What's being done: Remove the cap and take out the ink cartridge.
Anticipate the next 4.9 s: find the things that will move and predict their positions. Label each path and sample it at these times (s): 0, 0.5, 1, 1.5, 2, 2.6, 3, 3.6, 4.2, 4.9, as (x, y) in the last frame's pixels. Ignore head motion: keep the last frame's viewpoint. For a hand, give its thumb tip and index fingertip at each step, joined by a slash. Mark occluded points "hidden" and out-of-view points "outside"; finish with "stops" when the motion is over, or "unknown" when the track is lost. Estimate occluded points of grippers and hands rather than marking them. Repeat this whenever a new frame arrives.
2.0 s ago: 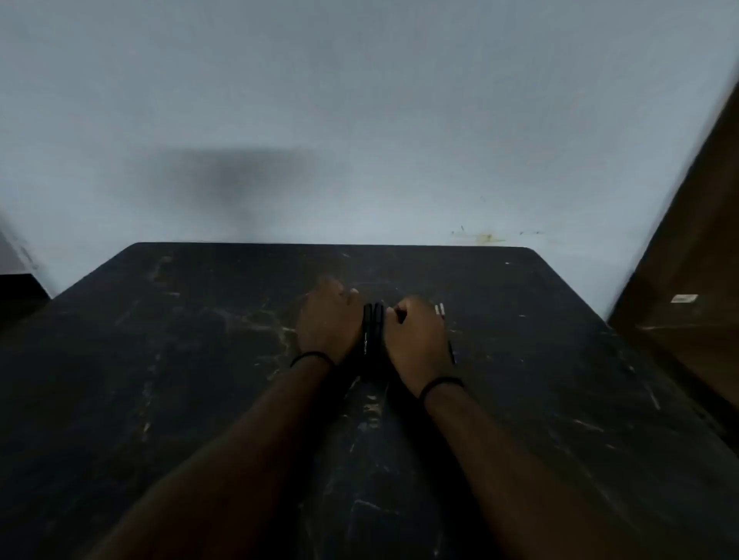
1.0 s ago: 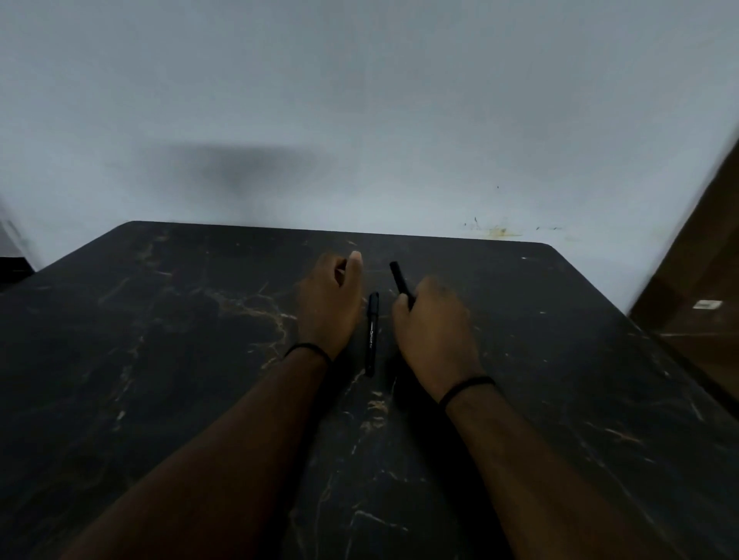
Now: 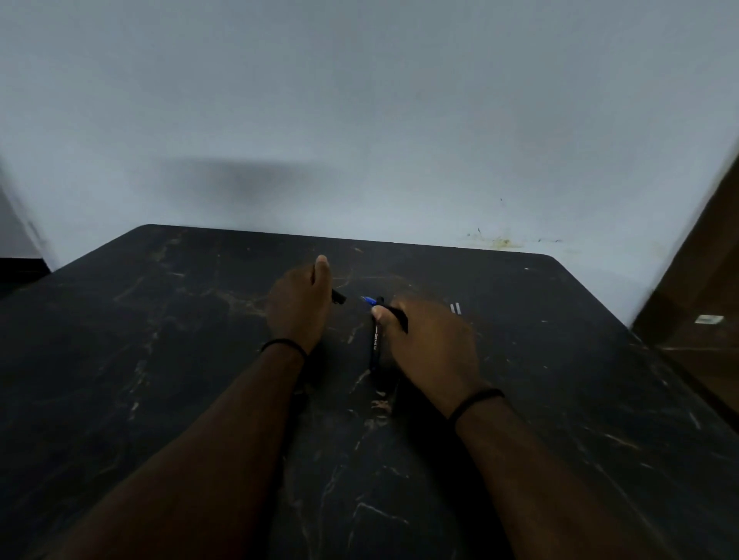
black pen barrel: (397, 315) (406, 303) (420, 284) (427, 286) (413, 294) (387, 289) (379, 287) (385, 293) stops
black pen cap: (337, 297) (331, 323) (312, 315) (312, 315) (312, 315) (312, 315) (312, 315) (312, 315) hidden hidden
black pen grip with blue tip: (375, 303) (385, 278) (455, 254) (479, 273) (460, 278) (431, 268) (421, 265) (427, 276) stops
left hand: (320, 257)/(325, 294) (320, 288)/(296, 287) (420, 299)/(421, 276) (419, 291)/(409, 292) (412, 282)/(400, 307) (386, 284)/(381, 310) (380, 285)/(373, 310) stops
right hand: (376, 302)/(397, 327) (390, 285)/(398, 300) (444, 262)/(448, 272) (457, 254)/(457, 298) (440, 261)/(439, 304) (411, 266)/(425, 274) (407, 271)/(413, 260) (410, 274)/(417, 286) (408, 276)/(411, 262) (410, 271)/(413, 272)

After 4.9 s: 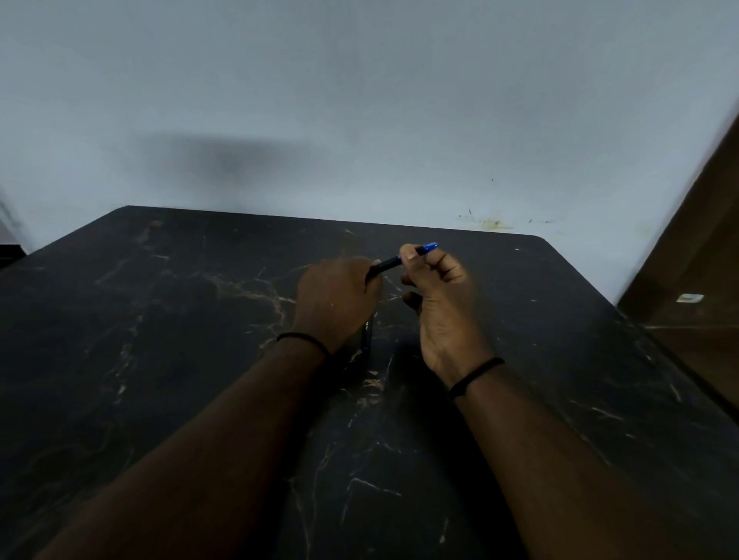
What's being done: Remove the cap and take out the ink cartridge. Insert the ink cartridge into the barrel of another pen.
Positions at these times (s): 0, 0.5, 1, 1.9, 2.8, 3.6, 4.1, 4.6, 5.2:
black pen barrel: (376, 270) (363, 264) (341, 255) (314, 247) (343, 259) stops
black pen grip with blue tip: (420, 251) (473, 234) (410, 286) (353, 311) (355, 330) stops
blue ink cartridge: hidden (401, 246) (370, 224) (335, 216) (485, 216) (465, 304) (480, 292) (492, 261) (492, 295)
left hand: (375, 266)/(363, 290) (359, 263)/(348, 286) (344, 247)/(332, 285) (323, 235)/(320, 271) (346, 253)/(333, 288) stops
right hand: (401, 250)/(405, 251) (463, 236)/(463, 228) (396, 285)/(424, 310) (329, 303)/(354, 306) (493, 235)/(498, 233) (481, 316)/(488, 324) (478, 311)/(487, 323) (513, 277)/(500, 274) (490, 300)/(482, 294)

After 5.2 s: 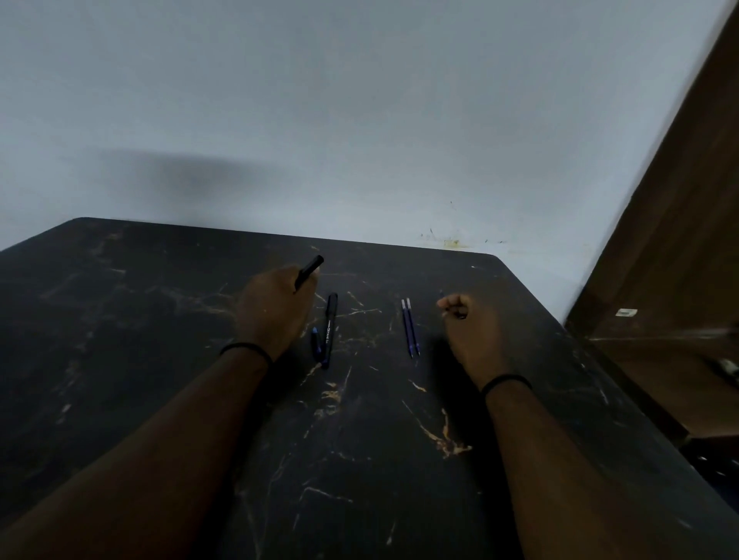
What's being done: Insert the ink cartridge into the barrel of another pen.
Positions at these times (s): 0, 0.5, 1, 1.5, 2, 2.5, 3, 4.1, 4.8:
black pen barrel: (306, 274) (306, 273) (308, 274) (308, 275) (309, 274) (308, 274) (311, 275) (322, 278) (329, 282)
blue ink cartridge: (447, 309) (437, 316) (422, 315) (405, 318) (417, 315) (419, 322) (412, 318) stops
blue ink cartridge: (408, 329) (408, 329) (408, 329) (385, 327) (383, 328) (383, 328) (378, 317) (427, 252) (416, 273)
blue ink cartridge: (413, 328) (413, 328) (413, 328) (390, 327) (390, 327) (390, 327) (382, 316) (404, 325) (404, 325)
left hand: (312, 265)/(294, 302) (312, 264)/(294, 304) (314, 267)/(296, 304) (316, 266)/(295, 305) (314, 267)/(296, 305) (311, 268)/(297, 304) (314, 267)/(300, 303) (323, 274)/(308, 304) (329, 278)/(318, 302)
right hand: (446, 314)/(438, 308) (432, 328)/(445, 338) (428, 326)/(434, 340) (402, 324)/(407, 338) (420, 323)/(424, 337) (423, 309)/(430, 335) (383, 320)/(395, 327) (414, 274)/(418, 283) (433, 260)/(410, 263)

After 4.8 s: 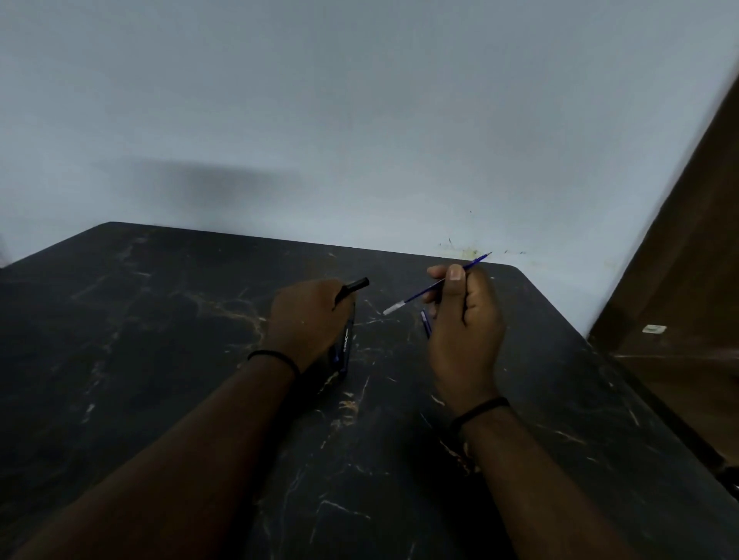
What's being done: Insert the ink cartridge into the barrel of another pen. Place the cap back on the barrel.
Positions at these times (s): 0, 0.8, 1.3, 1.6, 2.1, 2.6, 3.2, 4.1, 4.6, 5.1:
black pen barrel: (349, 290) (353, 292) (304, 271) (305, 272) (308, 273) (340, 283) (346, 286) (362, 297) (359, 295) (358, 301)
black pen grip with blue tip: (335, 357) (334, 350) (334, 345) (331, 345) (325, 352) (420, 273) (403, 281) (399, 295) (392, 292) (389, 303)
blue ink cartridge: (438, 284) (383, 269) (309, 233) (313, 235) (322, 242) (368, 275) (371, 283) hidden hidden hidden
left hand: (348, 286)/(337, 310) (370, 284)/(351, 312) (320, 257)/(306, 296) (322, 259)/(305, 298) (323, 262)/(308, 300) (344, 280)/(332, 296) (347, 283)/(338, 298) (363, 295)/(350, 308) (356, 294)/(348, 303) (355, 298)/(346, 304)
right hand: (457, 271)/(432, 273) (394, 286)/(386, 282) (328, 331)/(345, 337) (327, 329)/(339, 335) (315, 341)/(330, 344) (428, 276)/(429, 266) (407, 281)/(408, 273) (392, 290)/(391, 280) (387, 300)/(393, 285) (388, 297)/(391, 296)

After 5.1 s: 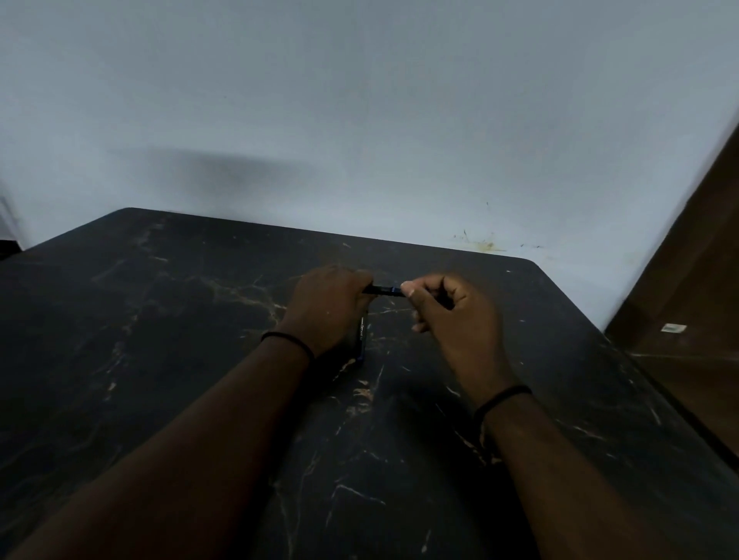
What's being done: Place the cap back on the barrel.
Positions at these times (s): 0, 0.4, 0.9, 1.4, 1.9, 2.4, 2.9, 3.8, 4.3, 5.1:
black pen barrel: (374, 290) (376, 290) (376, 290) (378, 291) (383, 294) (383, 295) (391, 294) (413, 294) (407, 293) (415, 293)
black pen cap: hidden hidden hidden (298, 303) (298, 303) (298, 303) (298, 303) (298, 303) (298, 303) (318, 315)
black pen grip with blue tip: (406, 292) (413, 292) (414, 290) (416, 291) (425, 296) (425, 296) (433, 291) (383, 264) (375, 259) (392, 261)
left hand: (371, 287)/(362, 293) (374, 289)/(365, 295) (376, 288)/(366, 298) (379, 289)/(369, 299) (382, 290)/(368, 302) (385, 292)/(371, 304) (393, 293)/(376, 305) (404, 256)/(388, 298) (396, 257)/(386, 299) (315, 277)/(297, 294)
right hand: (405, 286)/(408, 285) (402, 287)/(411, 287) (399, 293)/(414, 274) (400, 292)/(413, 275) (406, 286)/(412, 305) (401, 287)/(409, 290) (413, 279)/(420, 295) (398, 289)/(394, 283) (396, 293)/(396, 310) (404, 288)/(403, 292)

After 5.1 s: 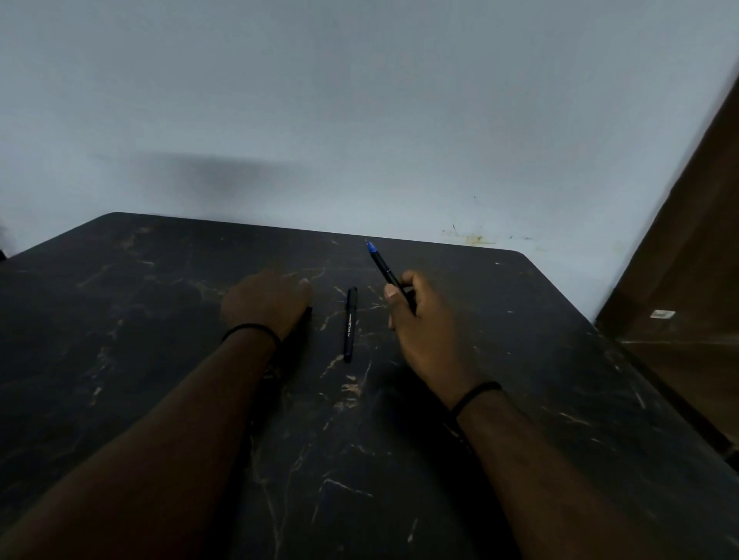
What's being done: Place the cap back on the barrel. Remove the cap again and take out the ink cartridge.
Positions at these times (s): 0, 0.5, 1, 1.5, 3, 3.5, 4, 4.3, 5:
black pen barrel: (400, 288) (389, 295) (383, 296) (384, 300) (387, 302) (389, 301) (401, 297) (368, 313) (329, 307)
black pen cap: (306, 313) (309, 272) (320, 267) (327, 272) (351, 290) (358, 285) (390, 276) (359, 296) (329, 289)
black pen grip with blue tip: (376, 256) (361, 259) (352, 271) (356, 284) hidden hidden hidden hidden hidden
black capped pen: (350, 324) (350, 324) (350, 324) (350, 324) (350, 324) (350, 324) (347, 308) (287, 278) (282, 286)
left hand: (302, 275)/(285, 293) (310, 267)/(311, 275) (303, 261)/(320, 264) (314, 264)/(328, 268) (346, 281)/(354, 291) (350, 276)/(357, 288) (364, 299)/(333, 317) (307, 273)/(293, 297) (298, 266)/(286, 289)
right hand: (388, 283)/(388, 287) (381, 296)/(380, 290) (394, 291)/(382, 301) (394, 294)/(386, 314) (393, 293)/(392, 316) (395, 290)/(396, 320) (402, 294)/(409, 314) (362, 307)/(377, 329) (328, 294)/(346, 291)

